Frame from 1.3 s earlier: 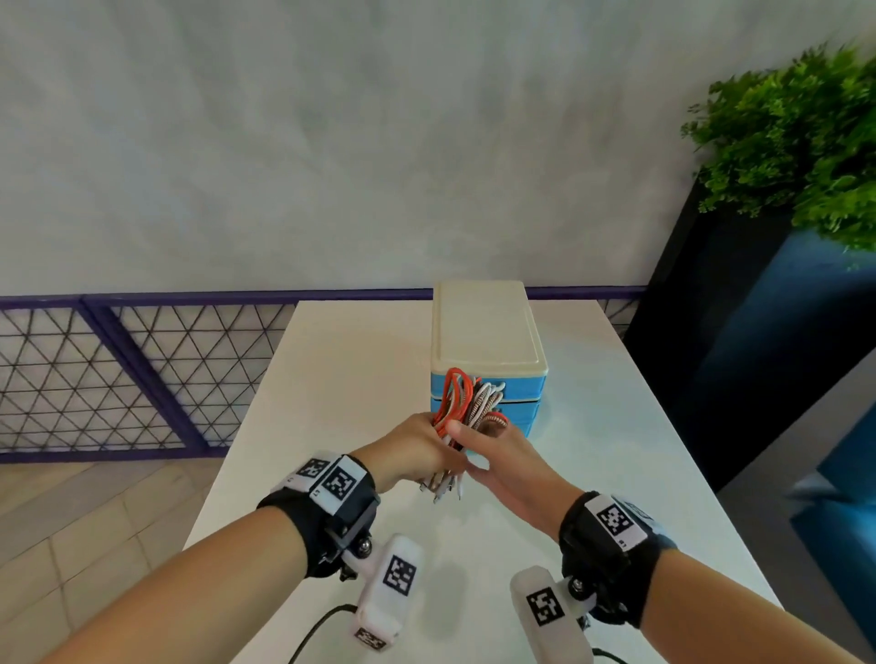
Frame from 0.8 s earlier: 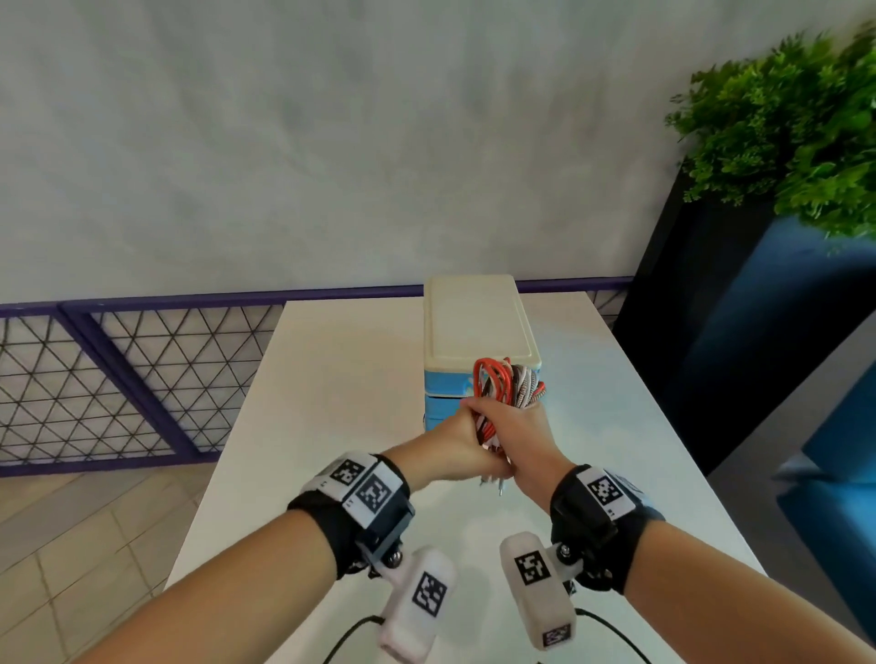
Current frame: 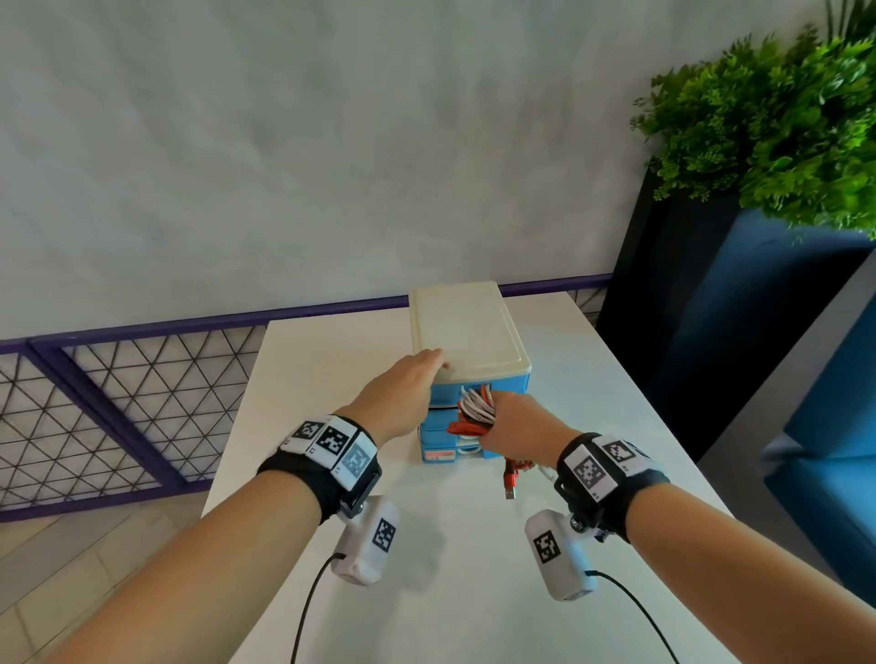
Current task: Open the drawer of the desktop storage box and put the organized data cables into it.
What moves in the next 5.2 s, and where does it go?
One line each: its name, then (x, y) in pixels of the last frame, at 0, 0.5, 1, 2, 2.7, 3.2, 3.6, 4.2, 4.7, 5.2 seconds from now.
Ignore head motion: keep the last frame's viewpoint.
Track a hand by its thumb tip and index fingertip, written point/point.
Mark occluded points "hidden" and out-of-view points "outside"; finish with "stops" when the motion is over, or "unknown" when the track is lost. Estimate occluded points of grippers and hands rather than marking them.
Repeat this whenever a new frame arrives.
bundle of red and white data cables: (482, 420) (479, 415) (512, 386) (483, 365) (484, 415) (468, 417) (466, 419) (470, 425) (472, 417) (468, 411)
blue plastic drawer with white handle: (465, 392) (461, 395) (471, 447) stops
left hand: (414, 389)/(446, 372) (424, 379)/(449, 375) (451, 439)/(443, 381) (484, 407)/(476, 383) (471, 424)/(468, 391) (447, 432)/(462, 370) (462, 443)/(459, 373) (464, 445)/(468, 373) (462, 445)/(459, 369) (421, 425)/(452, 369)
right hand: (483, 435)/(484, 421) (482, 433)/(478, 411) (486, 412)/(489, 404) (447, 379)/(466, 354) (478, 442)/(462, 380) (467, 436)/(454, 397) (469, 429)/(454, 401) (468, 433)/(441, 404) (495, 409)/(479, 393) (469, 429)/(440, 404)

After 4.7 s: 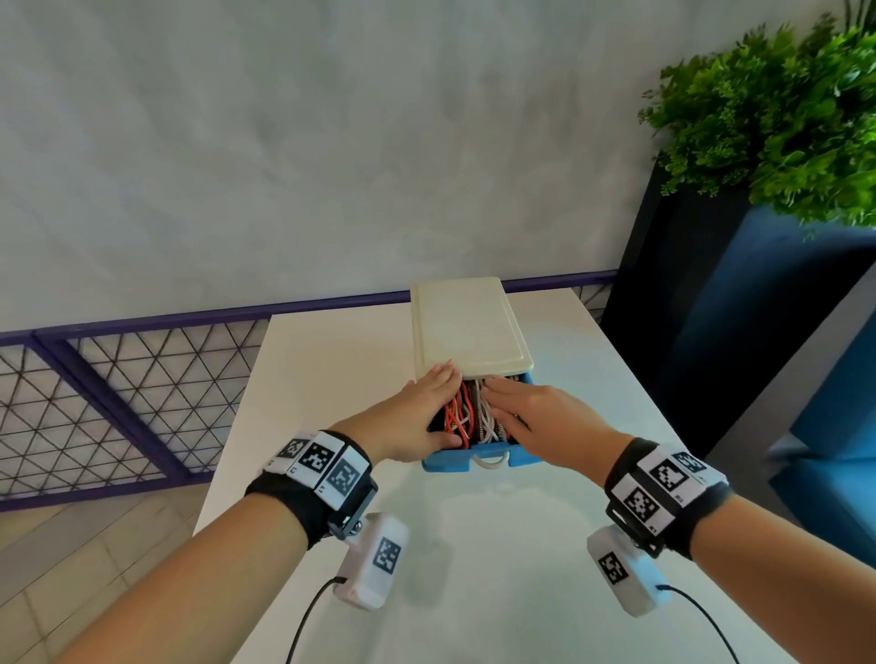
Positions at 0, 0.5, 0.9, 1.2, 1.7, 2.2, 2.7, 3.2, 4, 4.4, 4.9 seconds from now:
bundle of red and white data cables: (472, 415) (468, 409) (470, 394) (475, 401) (470, 406) (472, 398) (466, 400) (479, 396) (474, 392) (477, 392) (478, 382)
blue plastic drawer with white handle: (476, 453) (476, 453) (476, 453) (476, 453) (476, 453) (476, 453) (487, 423) (486, 425) (483, 420) (482, 419) (479, 399)
left hand: (462, 442)/(459, 366) (420, 422)/(453, 366) (419, 413)/(456, 362) (448, 443)/(453, 361) (459, 447)/(455, 360) (465, 452)/(460, 360) (457, 429)/(460, 361) (460, 422)/(466, 361) (443, 406)/(445, 363) (451, 402)/(445, 369) (440, 381)/(445, 362)
right hand: (495, 407)/(479, 390) (469, 427)/(439, 402) (449, 442)/(426, 410) (478, 460)/(456, 422) (492, 427)/(474, 401) (481, 458)/(459, 409) (492, 407)/(472, 371) (507, 393)/(492, 383) (493, 396)/(483, 353) (501, 418)/(483, 353) (499, 390)/(487, 349)

